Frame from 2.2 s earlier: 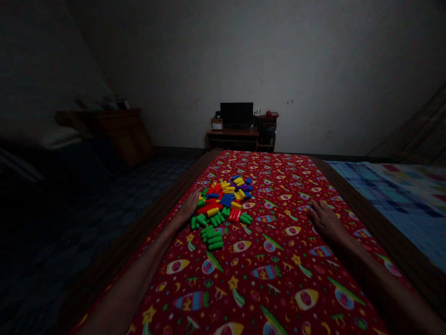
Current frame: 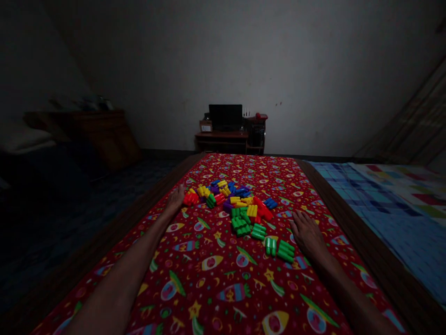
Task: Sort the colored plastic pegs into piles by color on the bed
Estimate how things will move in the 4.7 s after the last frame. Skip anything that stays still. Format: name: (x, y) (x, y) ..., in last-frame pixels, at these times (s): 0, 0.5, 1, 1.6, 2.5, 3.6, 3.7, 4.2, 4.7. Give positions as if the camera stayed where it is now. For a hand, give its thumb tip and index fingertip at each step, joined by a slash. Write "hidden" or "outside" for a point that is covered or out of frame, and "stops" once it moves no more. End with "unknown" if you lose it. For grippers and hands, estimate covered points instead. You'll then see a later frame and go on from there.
pile of mixed colored pegs: hidden (244, 213) (249, 217) (256, 222) (253, 226) (249, 235) stops
blue plastic peg: hidden hidden hidden hidden hidden (274, 220) (274, 218) (308, 194) (304, 193)
right hand: (292, 223)/(291, 214) (292, 223)/(290, 214) (291, 223)/(290, 214) (292, 223)/(290, 213) (270, 202)/(259, 200) (273, 219)/(272, 210) (277, 217)/(275, 210) (304, 197)/(304, 200) (270, 207)/(267, 204)

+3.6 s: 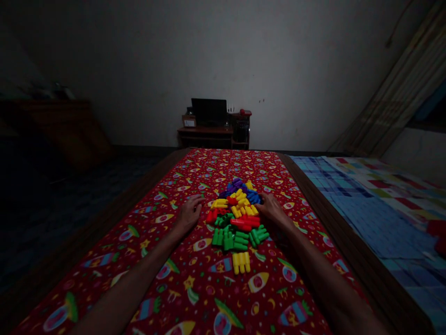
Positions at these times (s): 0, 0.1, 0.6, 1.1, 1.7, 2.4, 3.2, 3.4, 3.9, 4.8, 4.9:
blue plastic peg: (254, 198) (255, 197) (283, 180) (278, 176) (278, 176) (278, 176) (278, 176) (278, 176) hidden hidden hidden
blue plastic peg: hidden hidden (252, 195) (253, 194) (283, 186) hidden hidden hidden hidden hidden hidden
blue plastic peg: hidden hidden (252, 201) (252, 201) (252, 201) (285, 183) hidden hidden hidden hidden hidden
blue plastic peg: hidden hidden hidden hidden hidden (245, 190) (247, 188) (255, 187) hidden hidden hidden
right hand: (257, 205)/(256, 197) (260, 203)/(258, 197) (283, 185)/(283, 188) (254, 195)/(251, 192) (284, 181)/(284, 179) (280, 184)/(285, 184) (250, 192)/(244, 186) (257, 185)/(252, 181) (269, 180)/(265, 178) (246, 192)/(245, 194) (249, 191)/(247, 193)

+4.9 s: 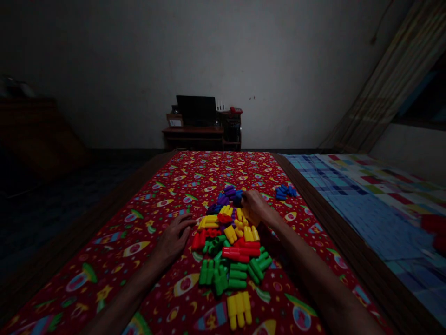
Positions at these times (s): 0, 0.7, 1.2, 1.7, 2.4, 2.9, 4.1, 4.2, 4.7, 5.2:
blue plastic peg: (238, 198) (236, 201) (254, 186) (287, 192) hidden hidden hidden hidden hidden hidden
blue plastic peg: hidden hidden (229, 188) (229, 188) (229, 188) (229, 188) (229, 188) (229, 188) (229, 188) (240, 185)
right hand: (245, 201)/(243, 204) (235, 209)/(233, 203) (259, 186)/(259, 193) (293, 191)/(291, 192) (241, 201)/(236, 196) (251, 186)/(257, 196) (289, 191)/(289, 193) (290, 191)/(290, 194) (234, 184)/(232, 185) (239, 187)/(241, 188)

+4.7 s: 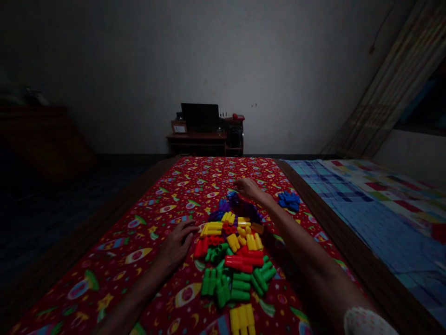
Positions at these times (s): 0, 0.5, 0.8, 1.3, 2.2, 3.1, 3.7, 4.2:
blue plastic peg: (233, 195) (243, 191) (294, 192) hidden hidden hidden hidden hidden
blue plastic peg: (224, 203) (224, 203) (224, 203) (224, 203) (221, 196) (283, 191) (285, 197) hidden
right hand: (237, 190)/(235, 192) (242, 193)/(244, 194) (293, 191)/(291, 189) (302, 195)/(299, 195) (220, 200)/(220, 198) (280, 185)/(280, 188) (286, 195)/(286, 196) (220, 215)/(219, 214)

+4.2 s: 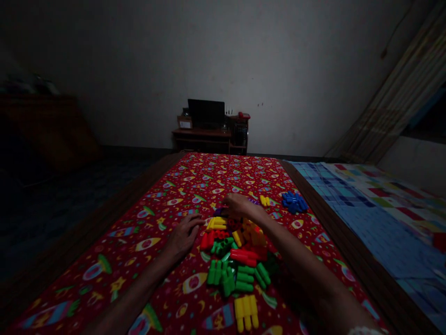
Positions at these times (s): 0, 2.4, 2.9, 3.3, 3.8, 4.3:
pile of mixed colored pegs: (236, 248) (232, 245) (221, 232) (227, 241) (219, 237) (219, 239)
left hand: (198, 225)/(205, 225) outside/(282, 314) (239, 266)/(248, 257) (212, 223)/(217, 216) (192, 216)/(202, 211) (190, 216)/(201, 211)

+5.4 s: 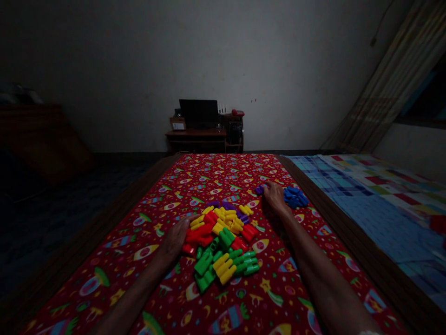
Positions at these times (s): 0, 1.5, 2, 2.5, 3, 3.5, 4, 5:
purple plastic peg: (227, 206) (259, 191) (258, 193) (258, 193) (258, 193) (258, 193) (258, 193) hidden
purple plastic peg: (233, 208) (233, 208) (230, 211) (248, 188) (266, 191) (263, 193) (260, 195) hidden
purple plastic peg: (215, 204) (215, 204) (215, 204) (215, 204) (215, 204) (215, 204) (213, 203) (238, 190)
right hand: (264, 187)/(262, 184) (261, 191)/(260, 190) (233, 209)/(233, 209) (251, 192)/(247, 190) (264, 194)/(265, 193) (247, 193)/(244, 193) (217, 209)/(211, 207) (242, 197)/(236, 190)

